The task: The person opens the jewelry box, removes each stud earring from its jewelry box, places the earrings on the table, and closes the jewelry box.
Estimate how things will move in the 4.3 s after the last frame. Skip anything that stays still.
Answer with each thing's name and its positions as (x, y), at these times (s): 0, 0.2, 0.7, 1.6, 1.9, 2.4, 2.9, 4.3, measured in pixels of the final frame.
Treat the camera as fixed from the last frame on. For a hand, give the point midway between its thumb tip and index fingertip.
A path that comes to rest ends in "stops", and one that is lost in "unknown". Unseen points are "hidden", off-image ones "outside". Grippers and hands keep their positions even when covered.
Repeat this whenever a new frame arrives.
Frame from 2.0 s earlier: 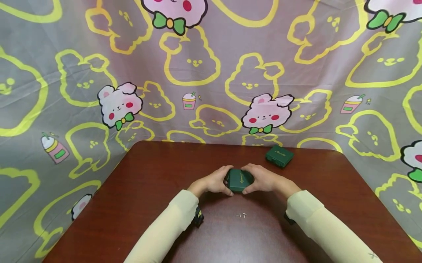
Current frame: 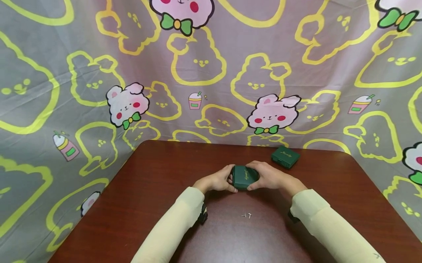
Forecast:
green jewelry box lid: (245, 177) (245, 177) (244, 176) (244, 176) (243, 175) (246, 173) (250, 169) (268, 168)
right hand: (246, 178) (246, 178) (245, 177) (245, 177) (244, 177) (247, 174) (253, 170) (271, 170)

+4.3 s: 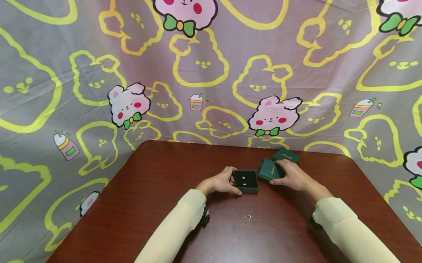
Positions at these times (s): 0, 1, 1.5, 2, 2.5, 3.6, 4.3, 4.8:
right hand: (273, 172) (274, 176) (273, 174) (269, 172) (261, 171) (245, 177) (244, 181) (244, 180)

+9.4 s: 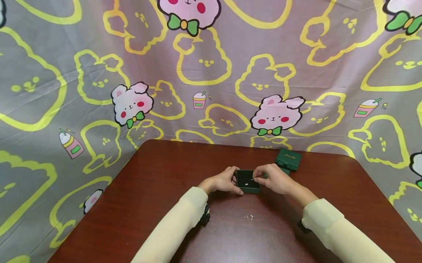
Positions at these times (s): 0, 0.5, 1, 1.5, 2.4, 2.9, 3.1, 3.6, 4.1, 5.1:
small silver stud earring: (253, 179) (253, 185) (252, 187) (252, 190) (248, 202) (248, 207) stops
right hand: (253, 180) (254, 186) (253, 189) (252, 191) (249, 204) (248, 209) (248, 210) (248, 210) (250, 199) (248, 182)

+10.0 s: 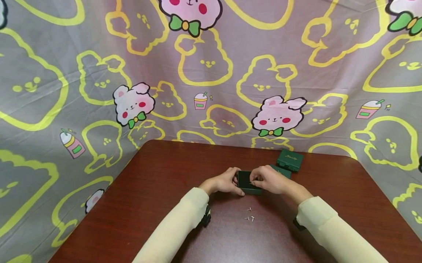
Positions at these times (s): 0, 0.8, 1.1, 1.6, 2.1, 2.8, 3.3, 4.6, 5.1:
small silver stud earring: (252, 183) (251, 187) (251, 191) (250, 199) (252, 208) (258, 214) stops
right hand: (252, 184) (251, 189) (251, 193) (250, 200) (251, 209) (251, 204) (256, 191) (266, 173) (271, 173)

